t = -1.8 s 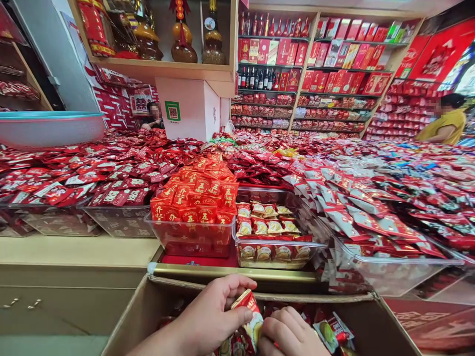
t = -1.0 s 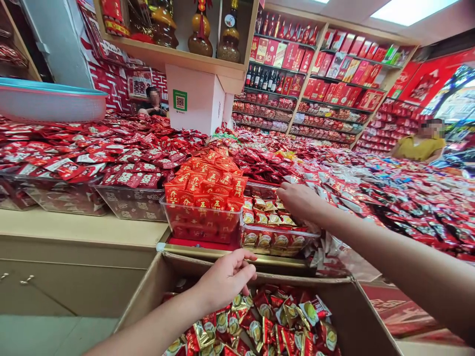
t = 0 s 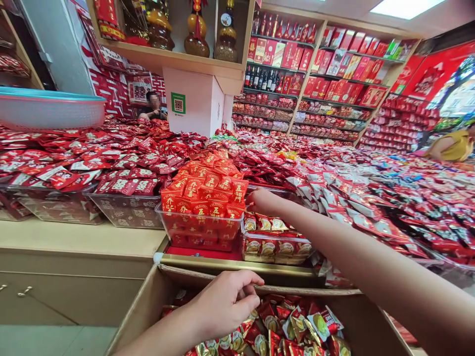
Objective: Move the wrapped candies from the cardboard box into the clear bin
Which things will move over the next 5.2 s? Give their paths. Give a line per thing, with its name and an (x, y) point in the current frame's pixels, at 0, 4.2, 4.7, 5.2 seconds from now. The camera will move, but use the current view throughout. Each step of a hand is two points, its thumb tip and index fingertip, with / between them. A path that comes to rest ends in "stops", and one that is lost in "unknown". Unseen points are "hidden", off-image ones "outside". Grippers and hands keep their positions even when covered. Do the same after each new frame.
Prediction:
left hand: (258, 298)/(267, 287) (236, 341)/(237, 335) unknown
right hand: (249, 209)/(249, 206) (262, 290)/(269, 247) (262, 288)/(270, 246) (265, 308)/(259, 276)

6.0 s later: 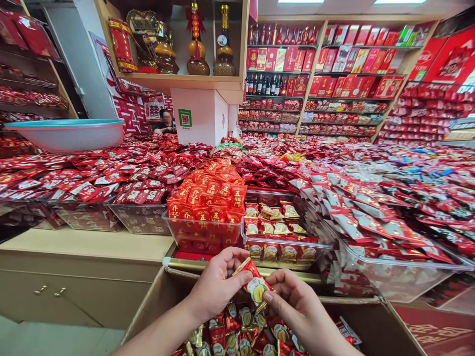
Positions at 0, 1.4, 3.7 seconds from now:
left hand: (254, 273)/(250, 257) (254, 281)/(259, 271) (240, 265)/(242, 237)
right hand: (267, 292)/(265, 290) (277, 207)/(276, 208) (257, 334)/(256, 338)

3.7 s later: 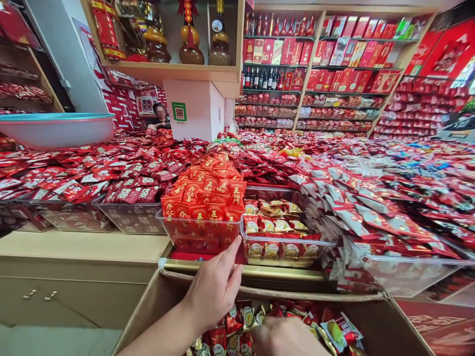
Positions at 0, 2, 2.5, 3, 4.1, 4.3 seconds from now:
red and gold wrapped candy: hidden hidden hidden (244, 345) (247, 265) (246, 265)
left hand: (240, 267)/(242, 237) (238, 274)/(248, 250) (239, 275)/(249, 258) (243, 275)/(251, 265) (251, 274)/(252, 253) (252, 273)/(254, 256)

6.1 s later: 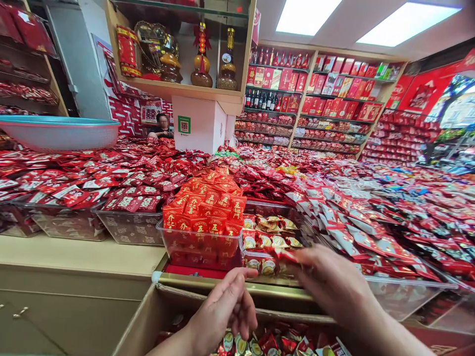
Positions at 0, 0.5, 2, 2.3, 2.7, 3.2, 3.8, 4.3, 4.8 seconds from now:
red and gold wrapped candy: hidden hidden hidden outside (269, 334) (271, 324) (270, 326) (274, 311) (260, 212)
left hand: (243, 273)/(257, 277) (256, 330)/(266, 302) outside outside/(258, 355) (275, 355)/(282, 317) (272, 312)/(279, 305) (274, 326)/(270, 296) (258, 290)/(261, 277) (262, 321)/(268, 296)
right hand: (293, 268)/(288, 266) (251, 212)/(250, 213) unknown

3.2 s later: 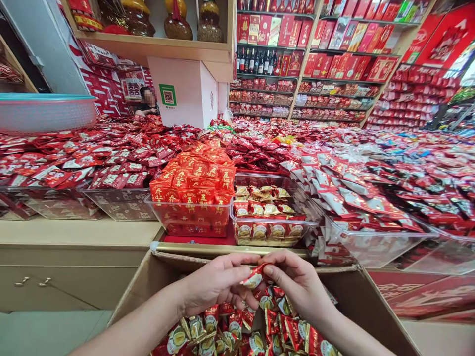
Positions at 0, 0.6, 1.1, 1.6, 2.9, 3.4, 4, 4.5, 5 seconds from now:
red and gold wrapped candy: (254, 278) (255, 280) (257, 267) (249, 183) (250, 189) hidden hidden hidden hidden
red and gold wrapped candy: hidden hidden hidden hidden hidden hidden hidden (257, 298) (258, 285)
left hand: (254, 269)/(264, 263) (258, 279)/(257, 256) (242, 251)/(247, 241) (247, 276)/(255, 256) (246, 302)/(258, 291) (225, 336)/(228, 315) (240, 336)/(241, 303) (258, 320)/(269, 275) (260, 303)/(266, 265)
right hand: (268, 270)/(265, 268) (262, 269)/(262, 262) (271, 285)/(264, 283) (255, 184)/(253, 185) (257, 200)/(260, 200) unknown

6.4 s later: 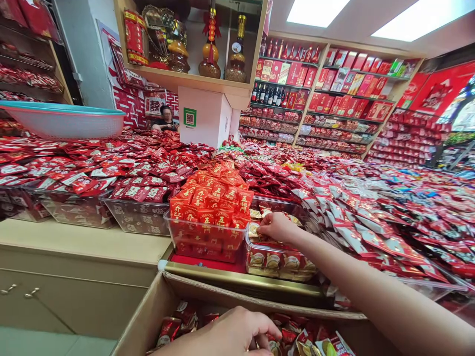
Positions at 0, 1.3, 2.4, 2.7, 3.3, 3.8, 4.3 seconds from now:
red and gold wrapped candy: hidden (237, 335) (270, 337) (295, 242) (256, 235) stops
left hand: outside/(285, 342) outside/(240, 330) outside/(270, 348) (273, 352)/(275, 334) outside/(266, 344) (253, 355)/(261, 342) outside/(257, 342)
right hand: (260, 231)/(262, 234) outside (277, 353)/(271, 343) (303, 247)/(299, 241) (260, 235)/(262, 237) (262, 232)/(269, 239) (263, 239)/(266, 246)

